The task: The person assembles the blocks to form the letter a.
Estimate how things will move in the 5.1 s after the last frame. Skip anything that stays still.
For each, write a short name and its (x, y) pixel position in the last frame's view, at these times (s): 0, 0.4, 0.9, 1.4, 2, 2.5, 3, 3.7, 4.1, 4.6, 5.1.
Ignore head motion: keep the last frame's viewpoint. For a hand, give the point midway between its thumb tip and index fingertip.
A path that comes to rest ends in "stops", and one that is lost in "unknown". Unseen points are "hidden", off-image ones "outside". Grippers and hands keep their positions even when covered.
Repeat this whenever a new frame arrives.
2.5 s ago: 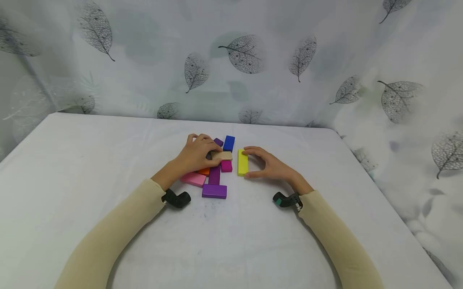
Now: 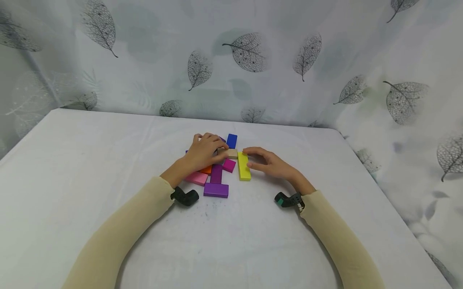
dark violet block: (222, 140) (222, 140) (222, 140) (217, 144) (216, 145) (212, 146) (209, 147) (206, 150) (206, 154) stops
left hand: (229, 152) (225, 150) (219, 148) (218, 147) (215, 147) (212, 148) (208, 149) (204, 152) (204, 155) stops

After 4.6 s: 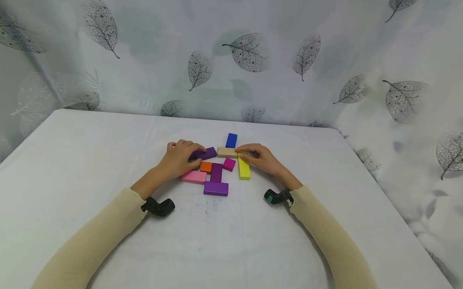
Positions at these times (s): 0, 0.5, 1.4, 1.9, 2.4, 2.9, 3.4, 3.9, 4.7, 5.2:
small magenta square block: (229, 164) (229, 164) (229, 164) (229, 164) (229, 164) (229, 164) (230, 165) (229, 164) (232, 167) (235, 174)
left hand: (204, 156) (205, 156) (207, 155) (215, 159) (224, 161) (231, 162) (233, 164) (233, 165) (237, 168) (239, 174)

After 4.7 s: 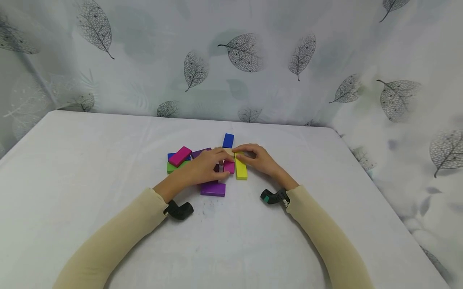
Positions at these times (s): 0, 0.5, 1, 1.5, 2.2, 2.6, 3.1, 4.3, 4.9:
small magenta square block: (229, 167) (232, 174) (238, 181) (239, 186) (241, 185) stops
left hand: (234, 168) (236, 175) (241, 182) (243, 187) (244, 186) (245, 186) (245, 185) (239, 178) (226, 183)

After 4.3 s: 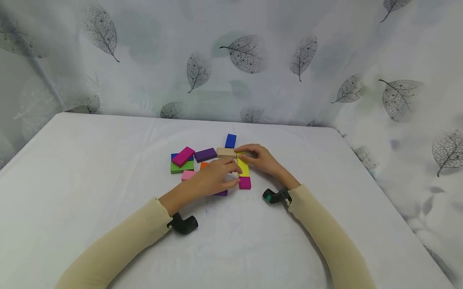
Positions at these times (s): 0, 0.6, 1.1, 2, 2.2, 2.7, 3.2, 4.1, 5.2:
bright purple block: (220, 193) (220, 193) (216, 188) (225, 185) (226, 184) stops
plum block: (215, 168) (215, 168) hidden hidden hidden hidden hidden hidden (206, 175)
green block: (182, 167) (182, 167) (182, 167) (182, 167) (182, 167) (182, 167) (182, 167) (182, 167) (171, 167)
left hand: (242, 178) (229, 183) (224, 191) (232, 186) (234, 185) (235, 184) (236, 184) (224, 170) (216, 178)

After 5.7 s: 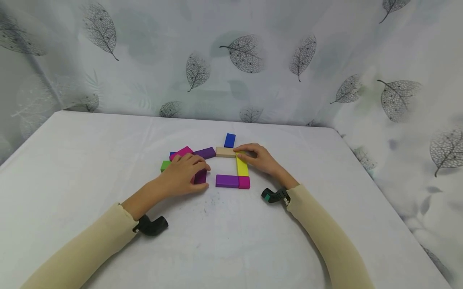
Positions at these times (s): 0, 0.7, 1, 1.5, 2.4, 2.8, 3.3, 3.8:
left hand: (210, 179) (209, 181) (208, 182) (207, 182) (208, 184) (208, 181) (196, 162) (184, 156)

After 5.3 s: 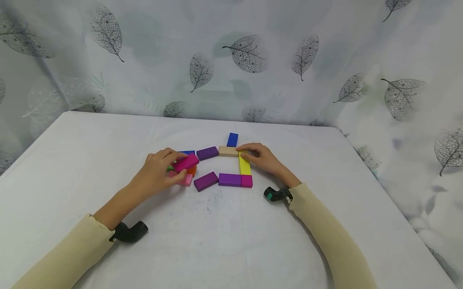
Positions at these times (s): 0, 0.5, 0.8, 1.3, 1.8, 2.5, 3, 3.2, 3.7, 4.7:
long magenta block: (186, 163) (186, 173) (186, 183) (186, 197) (188, 203) (190, 205) (192, 204) stops
left hand: (186, 165) (187, 176) (186, 185) (188, 202) (191, 211) (190, 208) (193, 208) (193, 207) (194, 207) (182, 181)

